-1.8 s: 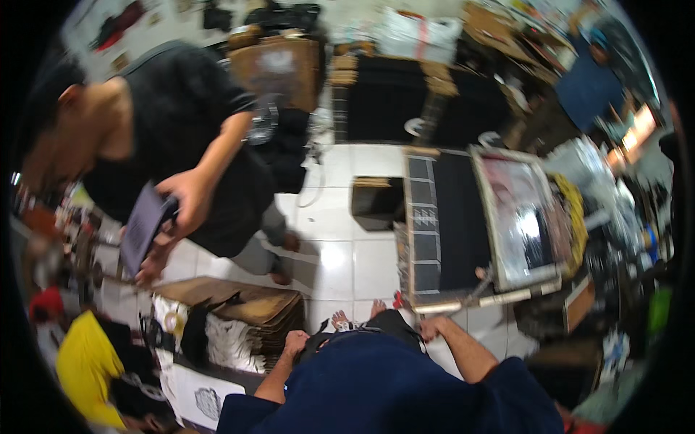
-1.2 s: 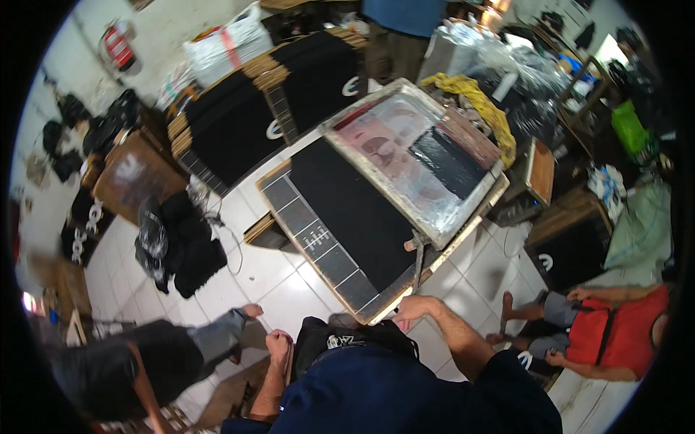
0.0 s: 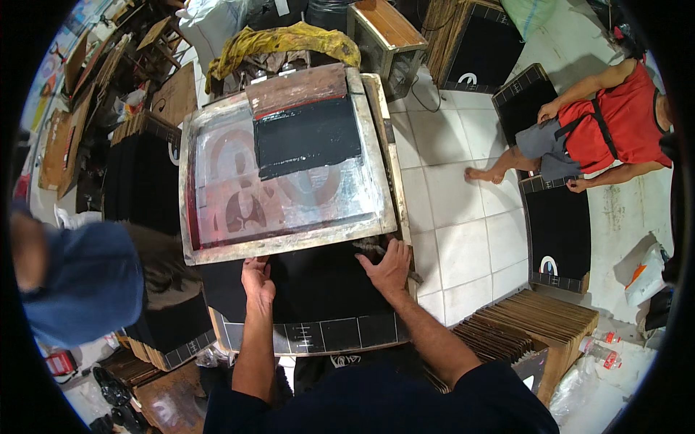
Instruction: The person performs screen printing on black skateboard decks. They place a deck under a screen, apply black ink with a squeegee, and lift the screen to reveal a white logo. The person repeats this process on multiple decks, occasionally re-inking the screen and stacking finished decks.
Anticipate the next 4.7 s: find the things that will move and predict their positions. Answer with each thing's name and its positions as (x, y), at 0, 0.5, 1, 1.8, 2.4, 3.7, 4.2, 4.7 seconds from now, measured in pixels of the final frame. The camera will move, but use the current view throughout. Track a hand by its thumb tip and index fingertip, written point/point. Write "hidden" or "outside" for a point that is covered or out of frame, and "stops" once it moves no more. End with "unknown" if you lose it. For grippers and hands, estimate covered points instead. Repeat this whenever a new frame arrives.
wooden screen printing frame: (285, 168) (280, 168) (229, 150) (245, 76) (237, 65) (263, 168) stops
board with black printed fabric: (309, 291) (309, 291) (309, 291) (297, 224) (300, 225) (297, 295) stops
left hand: (262, 263)/(254, 253) (265, 261)/(255, 249) (210, 251)/(201, 226) (231, 322)/(214, 320) (232, 320)/(212, 318) (231, 250)/(256, 250) (282, 270)/(250, 246) (283, 272)/(252, 247)
right hand: (366, 254)/(390, 238) (412, 240)/(428, 214) (309, 139)/(311, 108) (293, 21)/outside outside (332, 189)/(339, 159) (307, 104)/(303, 87) (311, 105)/(305, 95)

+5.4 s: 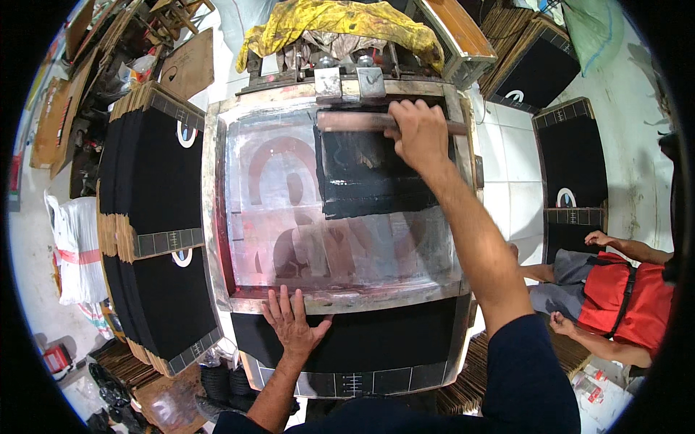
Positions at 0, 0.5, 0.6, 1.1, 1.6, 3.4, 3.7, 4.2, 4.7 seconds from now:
wooden screen printing frame: (337, 197) (337, 198) (336, 197) (340, 197) (340, 201) (256, 131) (257, 42) (306, 12) (302, 3)
wooden squeegee: (389, 124) (387, 112) (386, 116) (395, 212) (400, 182) (357, 64) stops
left hand: (329, 315)/(298, 291) (329, 314)/(298, 290) (328, 314)/(298, 290) (324, 311)/(298, 289) (309, 315)/(301, 297) (254, 347)/(262, 345) (293, 362)/(293, 358) (290, 352)/(285, 351) (180, 342)/(176, 339)
right hand: (398, 137)/(396, 121) (394, 122)/(396, 109) (394, 125)/(395, 110) (408, 215)/(400, 203) (409, 186)/(405, 169) (611, 81)/(583, 42) unknown

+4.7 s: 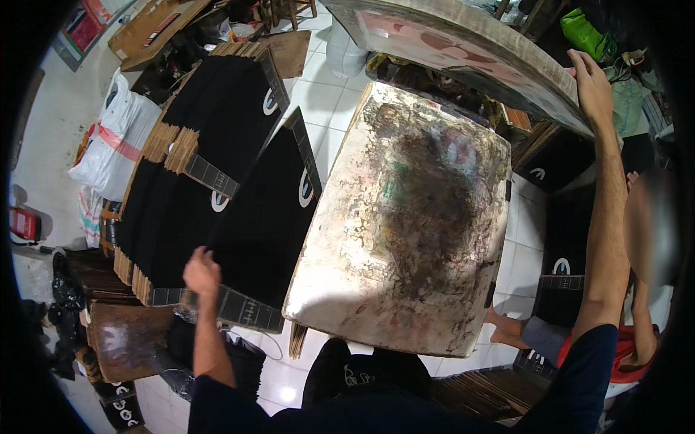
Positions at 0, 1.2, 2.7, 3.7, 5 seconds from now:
wooden screen printing frame: (467, 52) (464, 49) (424, 170) (413, 179) (419, 177)
wooden squeegee: (497, 82) (497, 82) (497, 82) (474, 129) (475, 170)
board with black printed fabric: (263, 228) (396, 235) (397, 292) stops
left hand: (206, 253)/(202, 250) (293, 277)/(285, 273) (323, 202)/(337, 210) (371, 256)/(357, 222) (363, 247)/(363, 225)
right hand: (571, 51)/(572, 51) (570, 45)/(570, 52) (472, 208)/(482, 191) (465, 146)/(468, 135) (469, 185)/(468, 172)

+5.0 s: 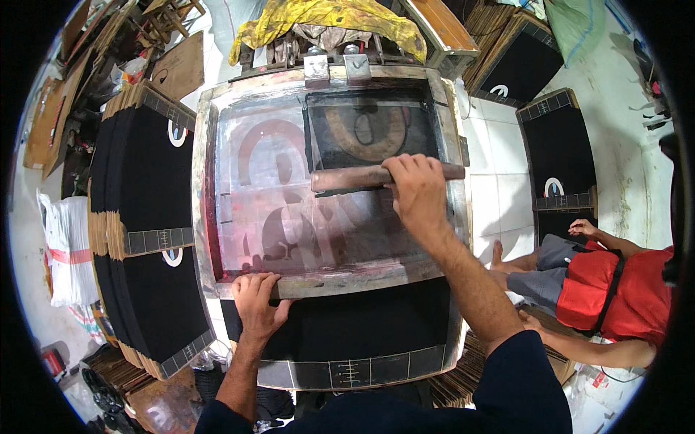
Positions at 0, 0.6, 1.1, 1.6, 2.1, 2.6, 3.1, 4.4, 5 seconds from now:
wooden screen printing frame: (329, 182) (327, 181) (330, 184) (292, 186) outside outside outside outside outside
wooden squeegee: (386, 176) (377, 121) (372, 84) (372, 84) hidden hidden hidden hidden hidden
board with black printed fabric: hidden hidden hidden hidden hidden hidden (155, 326) (337, 253) (337, 240)
left hand: (288, 298)/(276, 278) (289, 300)/(277, 280) (289, 298)/(277, 279) (148, 289)/(118, 286) (283, 351)/(282, 348) (285, 347)/(279, 345) (140, 392)/(133, 388) (245, 336)/(235, 336) (245, 320)/(229, 322)
right hand: (397, 177)/(389, 162) (385, 129)/(379, 104) (405, 172)/(410, 147) (521, 128)/(526, 83) unknown

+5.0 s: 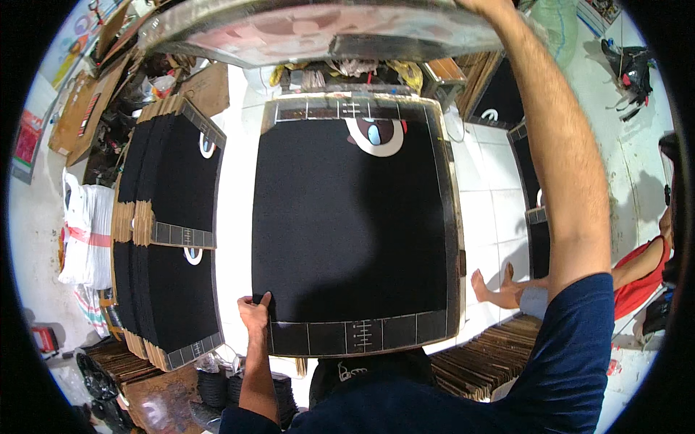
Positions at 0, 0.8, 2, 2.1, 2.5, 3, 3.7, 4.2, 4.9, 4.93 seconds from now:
wooden screen printing frame: (326, 27) (348, 175) (348, 179) (346, 178) (349, 176) (348, 173) (349, 170) (338, 128) (343, 37) (345, 38)
wooden squeegee: hidden (383, 93) (379, 91) (383, 98) (391, 135) (391, 120) (384, 75) stops
board with black printed fabric: (353, 222) (365, 250) stops
left hand: (268, 295)/(250, 299) (299, 259)/(290, 275) (334, 270)/(308, 242) (332, 269)/(308, 241) (327, 261)/(312, 238) (324, 259)/(316, 239) (324, 256)/(316, 237) (233, 203)/(192, 191) (302, 343)/(303, 342) (301, 343)/(302, 343)
right hand: outside (382, 104)/(385, 73) (382, 115)/(382, 102) (386, 127)/(386, 115) (399, 173)/(393, 163) (398, 160)/(394, 145) (391, 126)/(394, 105) (428, 80)/(434, 74) outside outside

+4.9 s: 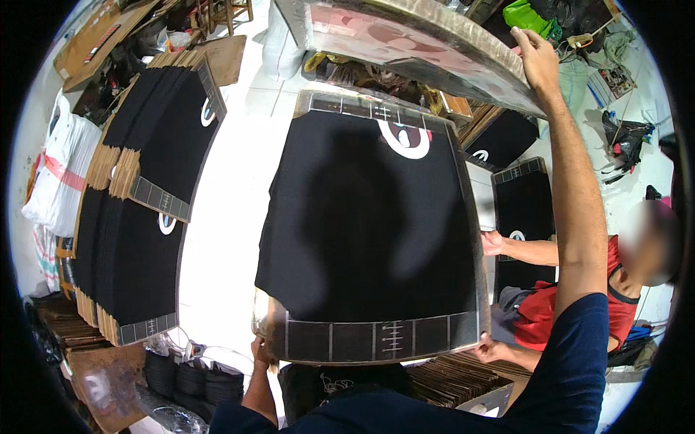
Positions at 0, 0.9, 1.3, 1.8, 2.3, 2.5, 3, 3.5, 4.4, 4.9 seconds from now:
wooden screen printing frame: (416, 46) (413, 40) (409, 39) (409, 39) (417, 34) (412, 34) (428, 66) (366, 165) (364, 169) (360, 173)
wooden squeegee: (458, 88) (458, 88) (458, 88) (458, 88) (458, 88) (458, 88) (458, 88) (458, 88) (444, 116) (434, 99)
board with black printed fabric: hidden (174, 253) (110, 246) (353, 234) (380, 224) (381, 216) (411, 223) stops
left hand: (271, 335)/(271, 336) (108, 318)/(107, 319) unknown
right hand: (513, 28)/(514, 31) (508, 23)/(509, 26) (503, 24)/(503, 28) (509, 30)/(510, 38) (508, 15)/(509, 23) (505, 12)/(508, 21) (499, 49)/(498, 53) (412, 148)/(426, 123) (410, 155)/(412, 144) (407, 128)/(409, 118)

